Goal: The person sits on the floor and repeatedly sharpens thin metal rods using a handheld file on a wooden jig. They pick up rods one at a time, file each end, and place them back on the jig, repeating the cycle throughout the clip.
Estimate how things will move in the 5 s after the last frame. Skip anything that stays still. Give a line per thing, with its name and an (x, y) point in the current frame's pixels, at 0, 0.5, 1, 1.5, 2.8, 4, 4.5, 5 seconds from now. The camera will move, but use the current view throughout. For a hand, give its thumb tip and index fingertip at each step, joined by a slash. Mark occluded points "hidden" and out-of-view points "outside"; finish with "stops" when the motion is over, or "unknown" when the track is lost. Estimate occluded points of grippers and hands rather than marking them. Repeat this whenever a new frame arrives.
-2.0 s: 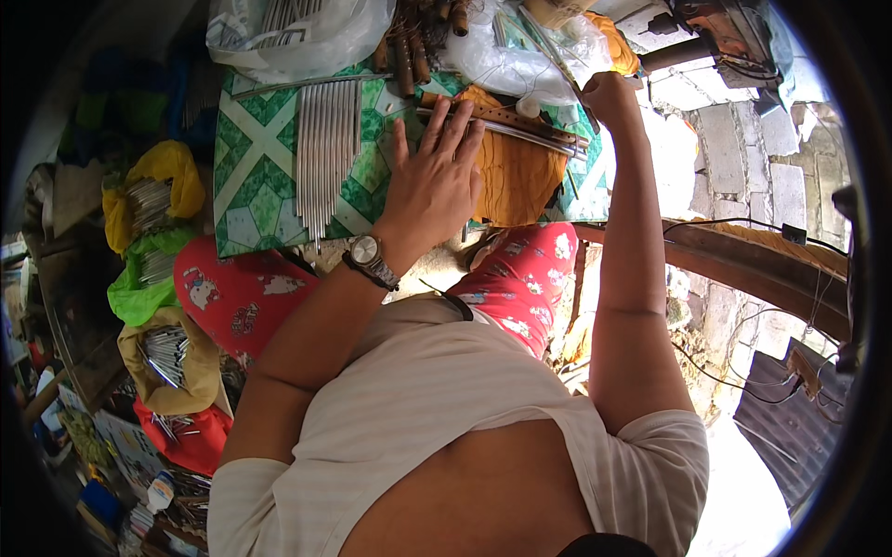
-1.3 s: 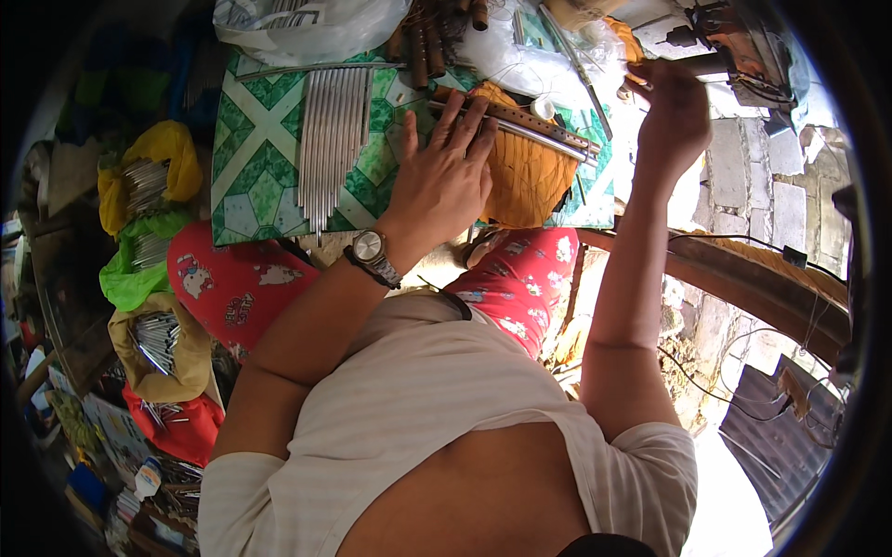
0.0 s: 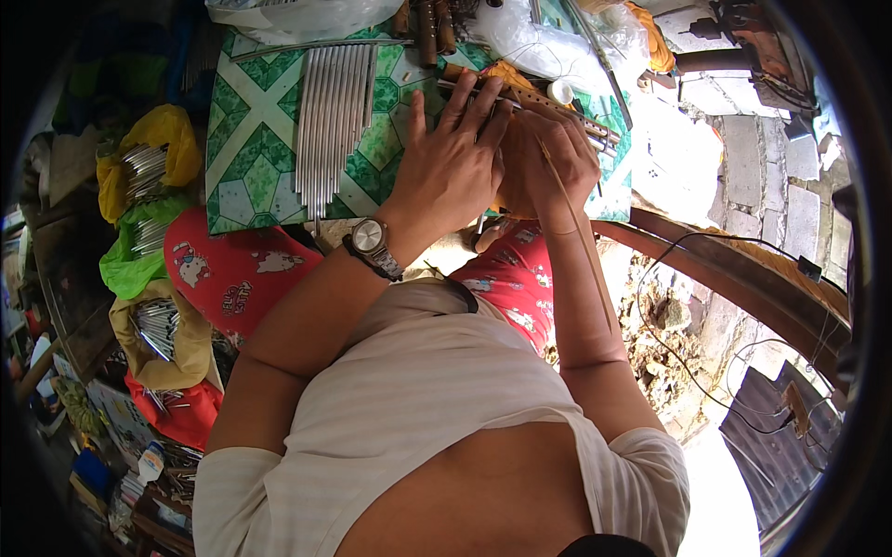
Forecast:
long thin wooden stick: (581, 234) (603, 210) (608, 210) (613, 185) (616, 54) (560, 35) stops
short wooden peg: hidden hidden hidden hidden hidden hidden (613, 133) (579, 89)
right hand: (524, 137)/(525, 111) (524, 113)/(526, 102) (527, 110)/(531, 101) (529, 107)/(529, 98) (529, 82)/(528, 80) (607, 138)/(606, 138) (611, 145)/(613, 134) (576, 90)/(586, 87)

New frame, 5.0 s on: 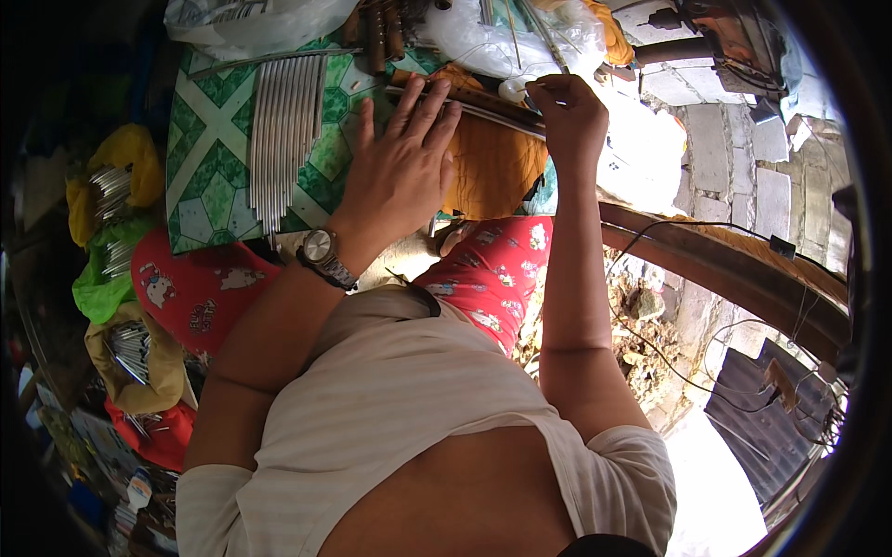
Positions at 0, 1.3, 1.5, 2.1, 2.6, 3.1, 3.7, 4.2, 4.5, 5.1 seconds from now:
short wooden peg: (532, 86) (500, 84) (480, 83) (469, 88) (461, 92) hidden hidden hidden (503, 125) (478, 129)
right hand: (530, 87)/(539, 84) (518, 85)/(523, 82) (487, 81)/(497, 83) unknown

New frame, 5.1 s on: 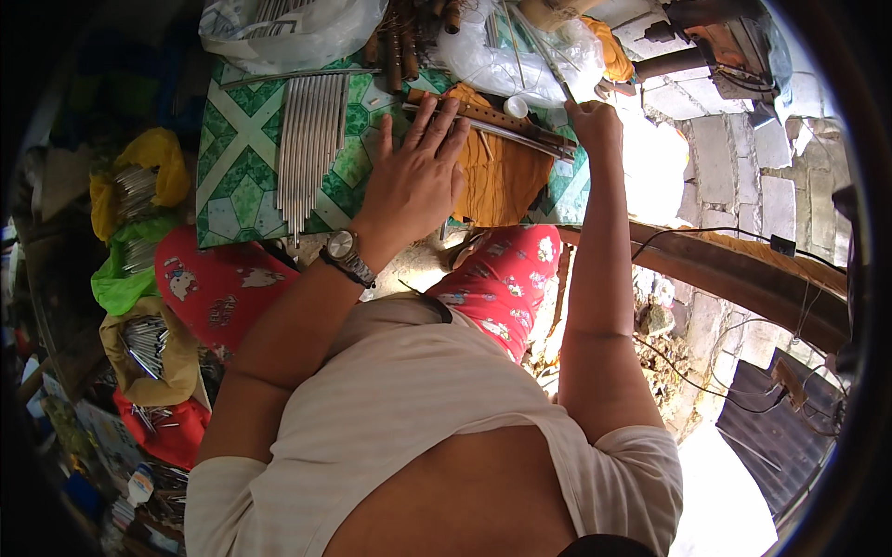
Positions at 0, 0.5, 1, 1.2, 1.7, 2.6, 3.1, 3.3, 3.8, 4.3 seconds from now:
long metal file: (546, 56) (562, 101) (493, 145) (502, 147) (500, 142) (559, 75) (561, 97) stops
left hand: (452, 164)/(461, 122) (451, 164)/(461, 123) (448, 167)/(459, 124) (448, 167)/(459, 124) (447, 164)/(459, 122) (448, 158)/(453, 117) (431, 164)/(424, 159) (433, 175)/(424, 170) (453, 184)/(434, 203) (455, 219)/(439, 229)
right hand: (566, 104)/(578, 112) (552, 188)/(557, 191) (506, 230)/(513, 230) (513, 226)/(519, 227) (506, 225)/(511, 223) (567, 98)/(576, 104) (451, 246)/(464, 239) (438, 231)/(445, 232) (444, 276)/(442, 285) (445, 237)/(451, 235)

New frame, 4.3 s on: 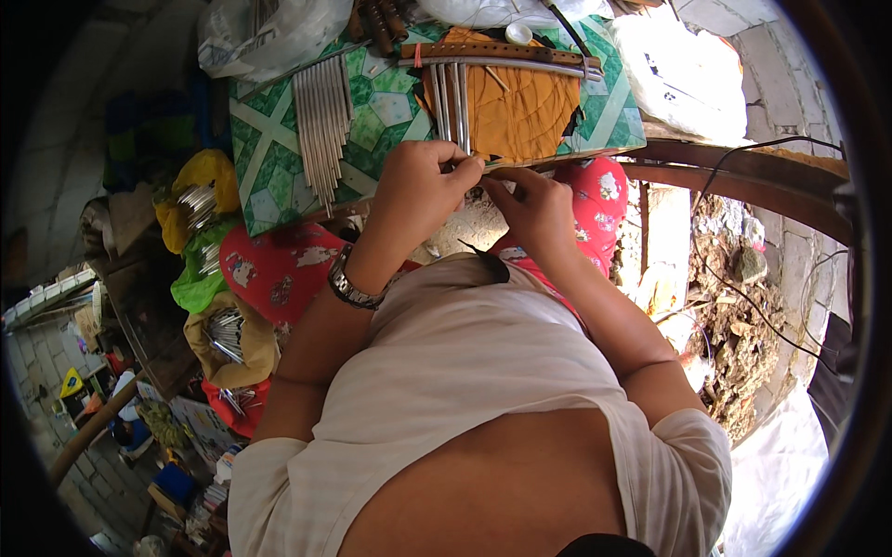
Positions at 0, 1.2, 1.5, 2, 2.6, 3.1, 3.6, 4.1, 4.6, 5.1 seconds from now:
silver metal tube: (298, 130) (298, 130) (308, 133) (292, 134) (344, 83) (415, 84) (470, 77) stops
left hand: (482, 162)/(472, 176) (302, 122)/(294, 122) (307, 135)/(296, 129) (297, 135)/(287, 127) (342, 101)/(341, 55) (418, 84)/(437, 75) (461, 78)/(472, 55) (463, 85)/(474, 59) stops
right hand: (484, 184)/(494, 182) (473, 143)/(467, 131) (483, 113)/(474, 96) (489, 77)/(478, 72) (498, 51)/(483, 51) (536, 53)/(525, 58) (525, 53)/(505, 57) (521, 53)/(502, 61) (523, 54)/(502, 65) (515, 58)/(498, 67)

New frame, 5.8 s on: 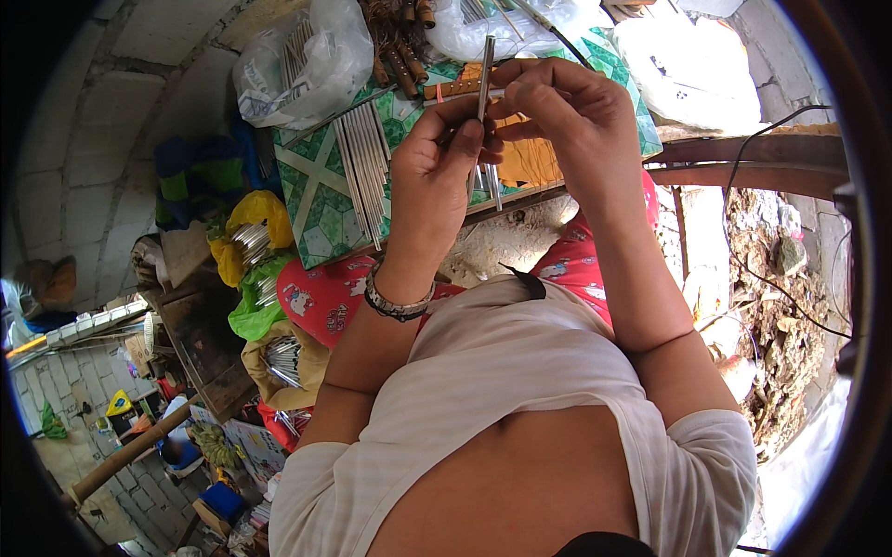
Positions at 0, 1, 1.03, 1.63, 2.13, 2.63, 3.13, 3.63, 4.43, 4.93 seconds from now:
left hand: (475, 122)/(484, 103) (475, 126)/(480, 101) (474, 125)/(480, 101) (471, 124)/(478, 102) (473, 128)/(475, 101) (473, 128)/(472, 99) (472, 123)/(475, 101) (462, 118)/(463, 92) (468, 114)/(478, 100) (458, 116)/(472, 97)
right hand: (513, 85)/(498, 95) (510, 84)/(499, 98) (509, 85)/(499, 99) (508, 82)/(495, 95) (506, 84)/(494, 99) (505, 81)/(492, 99) (498, 81)/(486, 96) (504, 92)/(492, 99) (504, 102)/(498, 103) (494, 104)/(493, 110)

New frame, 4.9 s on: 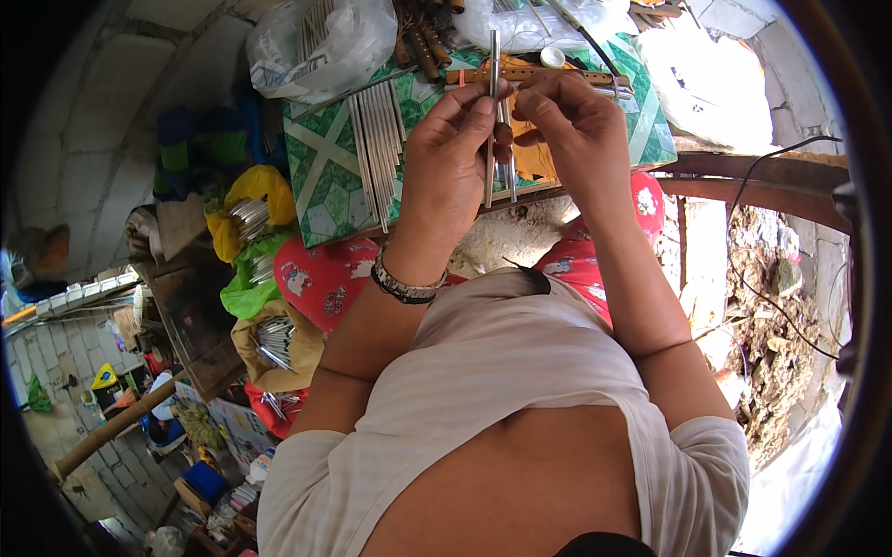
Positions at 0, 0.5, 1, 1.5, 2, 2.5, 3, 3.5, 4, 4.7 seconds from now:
long thin wooden stick: (539, 21) (539, 21) (539, 21) outside outside (585, 91) (580, 92) (574, 88) (544, 95) outside
silver metal tube: (492, 118) (489, 124) (488, 125) (488, 118) (468, 110) (455, 114) (451, 116) (458, 116) (462, 115) (458, 130)
left hand: (485, 102)/(500, 85) (484, 107)/(502, 94) (481, 112)/(495, 99) (484, 122)/(500, 109) (464, 115)/(481, 104) (451, 113)/(466, 102) (444, 112)/(460, 102) (457, 115)/(459, 98) (458, 118)/(457, 98) (448, 120)/(465, 100)
right hand: (523, 94)/(520, 101) (511, 105)/(507, 115) (509, 104)/(510, 112) outside outside (627, 106)/(634, 100) (622, 107)/(629, 101) (625, 100)/(627, 92) (614, 123)/(595, 103) (528, 5)/outside

